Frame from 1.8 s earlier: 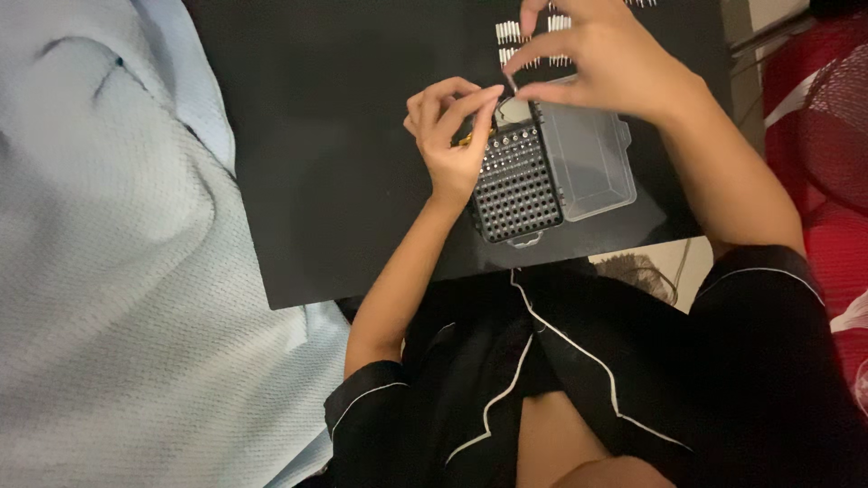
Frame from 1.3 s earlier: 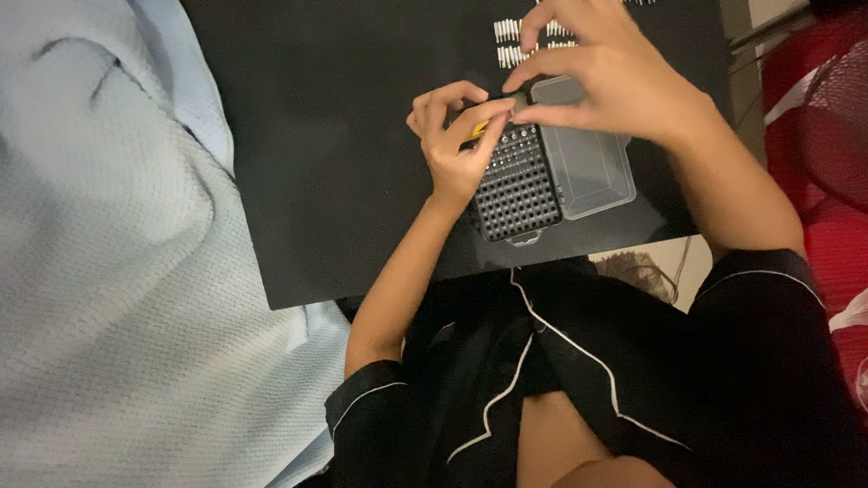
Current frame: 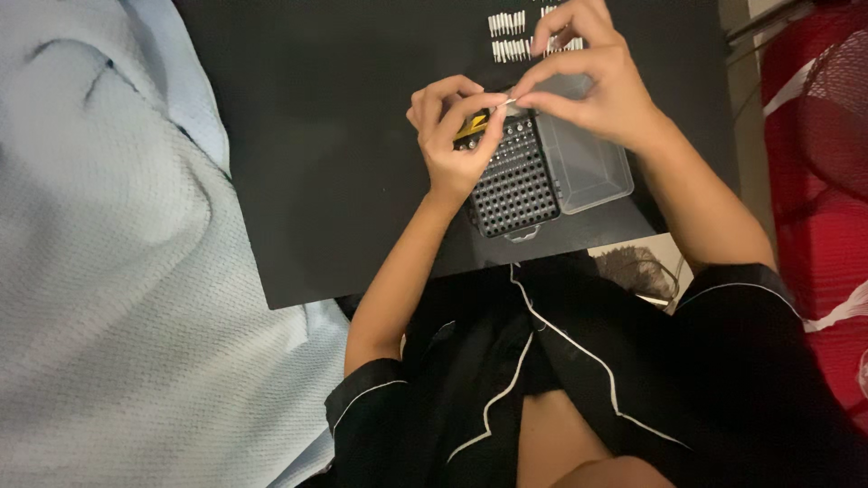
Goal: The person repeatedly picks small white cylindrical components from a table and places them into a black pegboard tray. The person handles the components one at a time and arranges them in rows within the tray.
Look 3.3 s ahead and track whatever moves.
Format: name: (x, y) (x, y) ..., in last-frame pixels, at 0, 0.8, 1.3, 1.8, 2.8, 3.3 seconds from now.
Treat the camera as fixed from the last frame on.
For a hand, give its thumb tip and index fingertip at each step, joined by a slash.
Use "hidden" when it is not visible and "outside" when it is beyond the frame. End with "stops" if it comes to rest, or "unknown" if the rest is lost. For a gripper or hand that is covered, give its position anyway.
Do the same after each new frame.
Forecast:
small silver screwdriver bit: (509, 102) (506, 104) (505, 108) (506, 109) (514, 105) (538, 147)
right hand: (522, 109)/(525, 96) (518, 108)/(512, 97) (516, 109)/(509, 103) (515, 110)/(508, 106) (526, 109)/(527, 94) (551, 157)/(555, 137)

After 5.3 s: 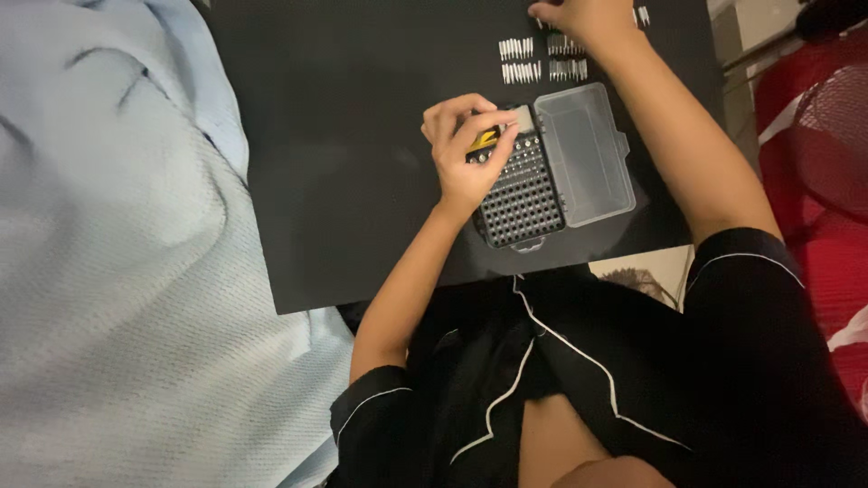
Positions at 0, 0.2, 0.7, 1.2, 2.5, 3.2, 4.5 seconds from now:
small silver screwdriver bit: hidden (536, 20) (524, 20) (502, 105) (516, 115) (514, 121) (507, 126)

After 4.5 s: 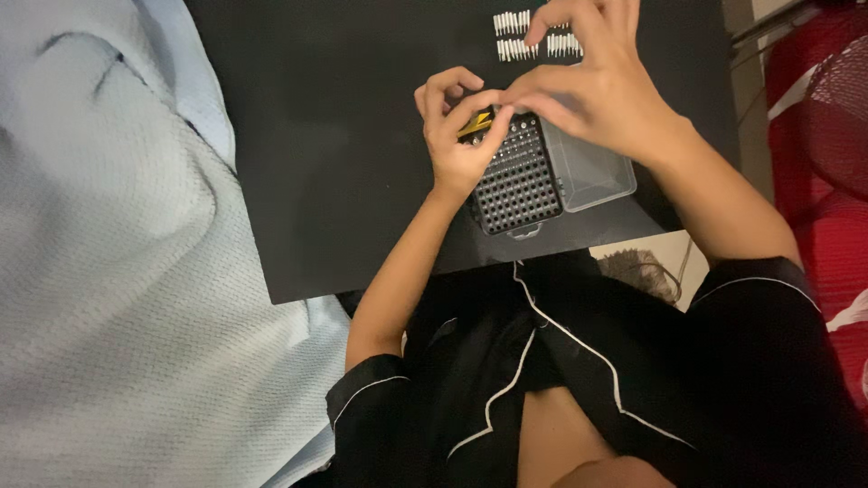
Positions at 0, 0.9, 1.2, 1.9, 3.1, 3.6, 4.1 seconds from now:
small silver screwdriver bit: (500, 103) (519, 92) (519, 96) (542, 129) hidden hidden hidden
left hand: (511, 111)/(503, 100) (513, 108)/(506, 98) (511, 109)/(505, 99) (507, 108)/(504, 96) (499, 105)/(501, 96) (479, 102)/(495, 94) (474, 86)/(491, 78)
right hand: (521, 108)/(522, 98) (532, 90)/(537, 81) (532, 97)/(534, 85) (553, 137)/(559, 121) (551, 168)/(552, 156) (561, 151)/(555, 135) (509, 15)/outside

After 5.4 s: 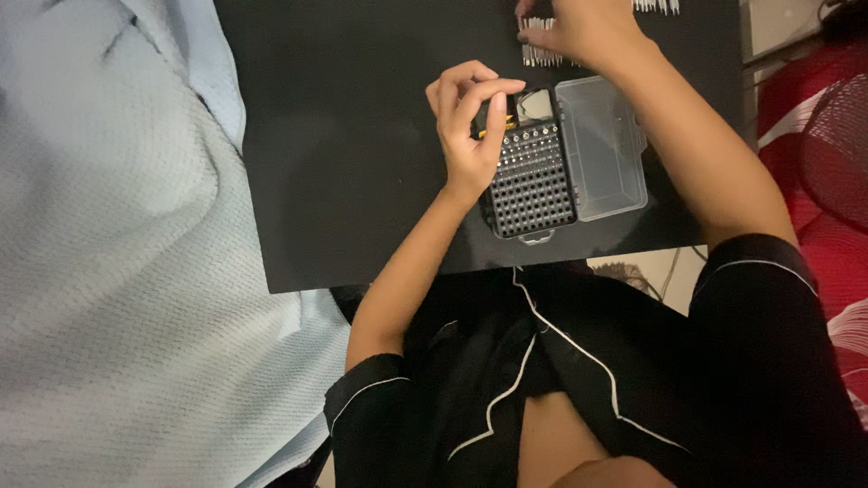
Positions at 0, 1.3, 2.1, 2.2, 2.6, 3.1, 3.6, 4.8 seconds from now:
small silver screwdriver bit: (521, 24) (527, 108) (530, 104) (530, 104) (532, 105) (533, 104) (534, 103) hidden
left hand: (505, 96)/(518, 88) (520, 113)/(518, 103) (521, 115)/(520, 103) (521, 116)/(521, 102) (523, 116)/(523, 102) (523, 117)/(522, 105) (524, 115)/(523, 105) (489, 107)/(507, 99)
right hand: (526, 41)/(534, 17) (540, 126)/(546, 106) (551, 112)/(555, 103) (553, 111)/(557, 101) (552, 110)/(558, 102) (555, 110)/(559, 102) (554, 109)/(558, 103) (508, 202)/(512, 189)

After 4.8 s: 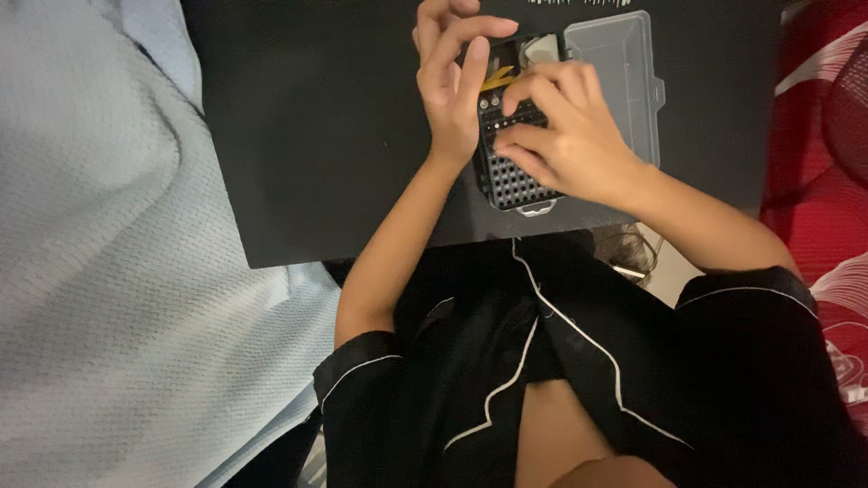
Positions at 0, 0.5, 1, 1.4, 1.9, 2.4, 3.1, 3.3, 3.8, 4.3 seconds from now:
small silver screwdriver bit: hidden hidden outside outside outside (507, 0) (523, 21) (524, 26) (527, 28) (519, 30)
left hand: (484, 45)/(505, 36) (486, 56)/(509, 42) (485, 32)/(503, 25) (489, 27)/(505, 20) (495, 19)/(506, 11) (514, 26)/(504, 13) (519, 37)/(511, 20) (522, 43)/(517, 23) (528, 47)/(523, 25) (524, 50)/(517, 31)
right hand: (502, 160)/(507, 146) (499, 166)/(506, 154) outside outside outside outside (543, 30)/(552, 14) (545, 40)/(549, 25) (542, 41)/(542, 27) (534, 36)/(547, 25)

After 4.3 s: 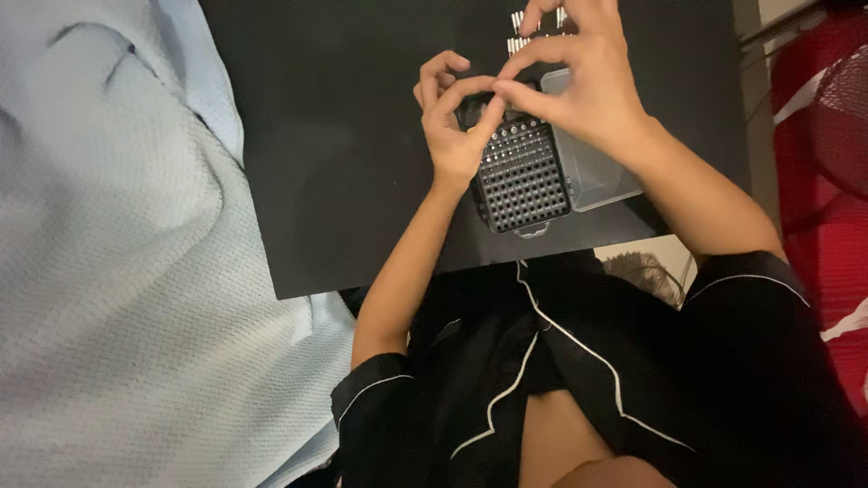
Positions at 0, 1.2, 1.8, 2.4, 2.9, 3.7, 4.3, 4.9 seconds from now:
small silver screwdriver bit: (495, 88) (511, 92) (514, 91) (509, 124) hidden hidden hidden hidden
left hand: (505, 102)/(496, 88) (515, 105)/(505, 92) (514, 105)/(506, 93) (484, 97)/(493, 85) stops
right hand: (506, 92)/(515, 83) (524, 95)/(530, 87) (525, 97)/(532, 88) (524, 128)/(530, 117) (503, 190)/(509, 177) (501, 198)/(500, 180) (536, 32)/(523, 25) (521, 36)/(517, 14)

